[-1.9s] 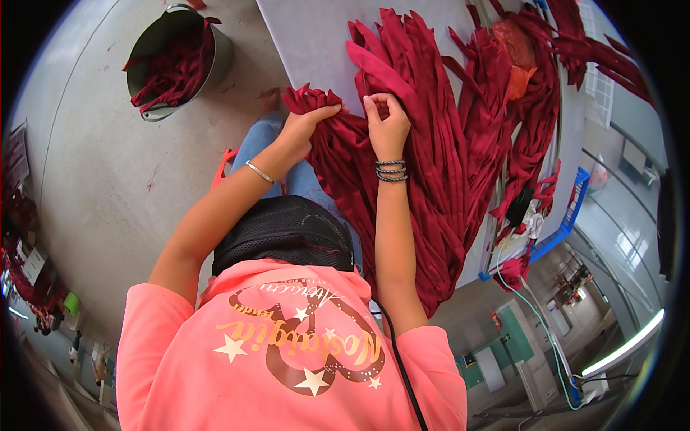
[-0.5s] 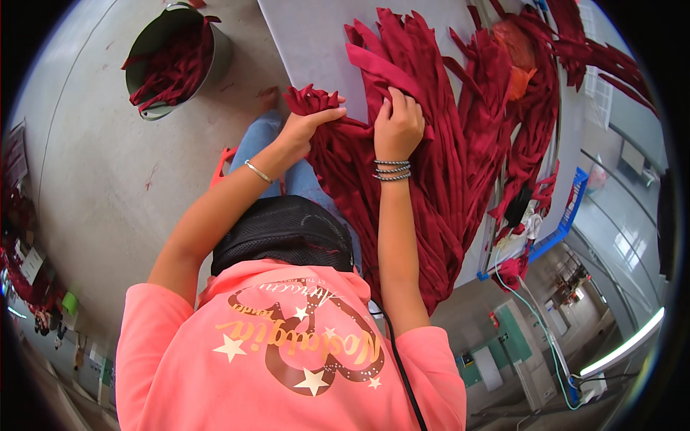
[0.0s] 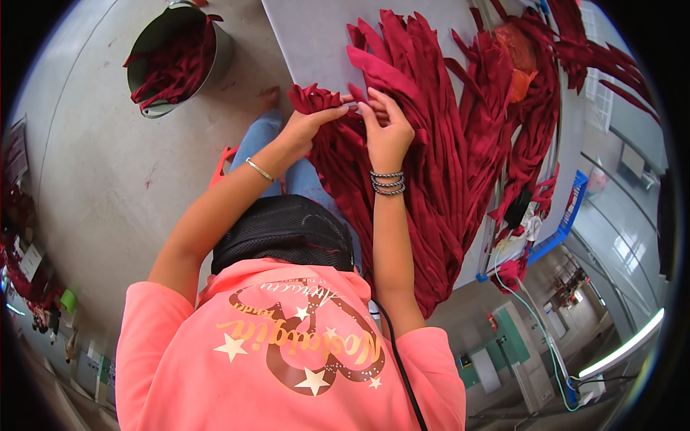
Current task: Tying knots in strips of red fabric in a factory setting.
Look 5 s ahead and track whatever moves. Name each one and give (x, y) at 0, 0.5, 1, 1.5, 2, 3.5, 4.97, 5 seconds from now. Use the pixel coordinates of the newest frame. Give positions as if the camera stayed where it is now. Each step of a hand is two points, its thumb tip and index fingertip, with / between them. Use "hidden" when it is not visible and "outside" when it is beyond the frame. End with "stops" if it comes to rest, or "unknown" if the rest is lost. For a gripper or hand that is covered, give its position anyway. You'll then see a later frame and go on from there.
left hand: (343, 108)/(346, 99) (335, 111)/(337, 101) (336, 98)/(334, 95) (344, 109)/(338, 99) (356, 106)/(355, 93) (335, 94)/(335, 97) (351, 99)/(345, 88) (351, 99)/(345, 89)
right hand: (363, 105)/(368, 93) (402, 138)/(407, 129) (370, 120)/(375, 116) (371, 79)/(383, 67) (361, 88)/(358, 81) (384, 94)/(383, 85) (366, 86)/(372, 83) (365, 89)/(371, 86)

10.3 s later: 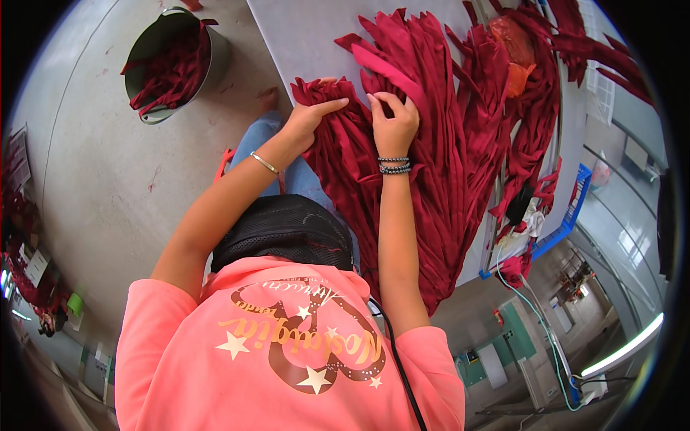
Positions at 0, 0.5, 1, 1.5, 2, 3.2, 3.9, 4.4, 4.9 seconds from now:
left hand: (345, 99)/(343, 85) (348, 107)/(349, 96) (347, 102)/(346, 86) (349, 104)/(350, 90) (348, 103)/(352, 90) (346, 105)/(350, 94) (341, 103)/(348, 84) (340, 109)/(342, 102) (343, 107)/(344, 95)
right hand: (370, 96)/(379, 95) (367, 102)/(368, 97) (366, 97)/(376, 95) (375, 93)/(388, 83) (384, 95)/(388, 93) (372, 112)/(375, 99) (370, 133)/(362, 117) (361, 126)/(355, 119) (386, 101)/(400, 98)

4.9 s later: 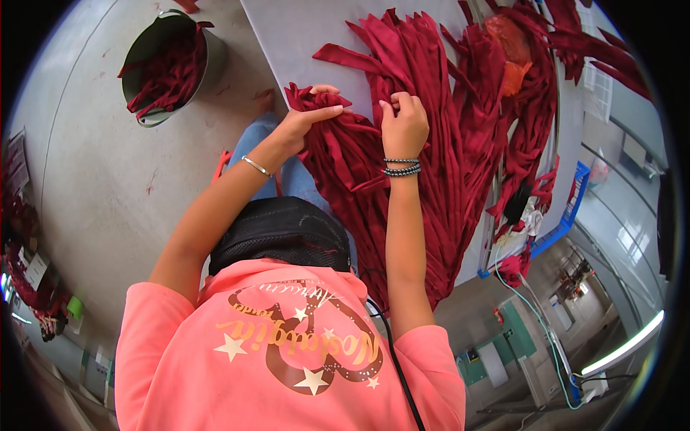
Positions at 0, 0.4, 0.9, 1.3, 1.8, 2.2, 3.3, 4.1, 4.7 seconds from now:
right hand: (381, 101)/(394, 98) (358, 114)/(352, 102) (382, 95)/(386, 92) (364, 114)/(356, 99) (348, 78)/(346, 58) (365, 114)/(350, 100) (358, 102)/(361, 101) (368, 91)/(370, 86) (370, 97)/(378, 89)

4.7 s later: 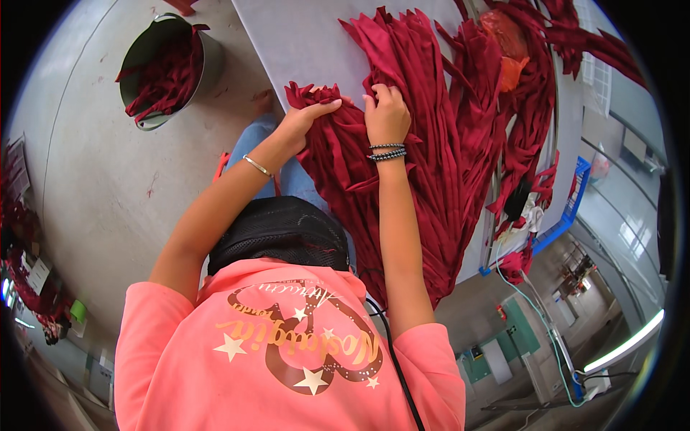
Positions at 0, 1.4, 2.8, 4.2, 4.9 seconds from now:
bundle of red fabric strips: (337, 159) (339, 160) (338, 160) (344, 159) (353, 165)
left hand: (341, 103)/(345, 98) (340, 107)/(341, 97) (340, 107)/(343, 95) (342, 110)/(347, 95) (348, 120)/(355, 103)
right hand: (368, 96)/(375, 88) (356, 106)/(359, 103) (356, 105)/(353, 99) (376, 96)/(375, 86) (416, 101)/(416, 99)

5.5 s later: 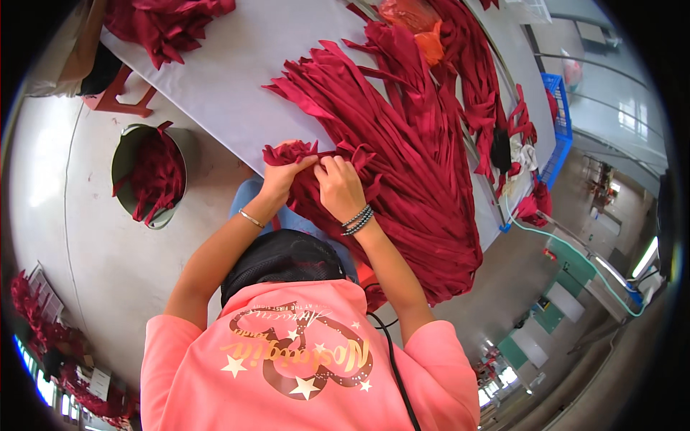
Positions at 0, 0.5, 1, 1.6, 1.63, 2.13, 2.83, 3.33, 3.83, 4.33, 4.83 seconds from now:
bundle of red fabric strips: (321, 201) (324, 192) (321, 181) (311, 162) (311, 163) (304, 170) (296, 170) stops
left hand: (312, 159)/(303, 143) (288, 158)/(279, 144) (283, 135)/(275, 129) (273, 117)/(266, 113) (274, 118)/(267, 113) (273, 129)/(264, 121) (269, 132)/(264, 122) (273, 132)/(264, 119) (272, 133)/(265, 114) (273, 134)/(264, 119) (274, 134)/(269, 113)
right hand: (320, 176)/(319, 168) (323, 129)/(314, 125) (337, 133)/(337, 125) (324, 125)/(328, 119) (321, 124)/(324, 116) (303, 110)/(306, 104) (301, 130)/(294, 125) (297, 104)/(292, 98) (286, 128)/(280, 122) (310, 110)/(316, 100) (280, 114)/(279, 111)

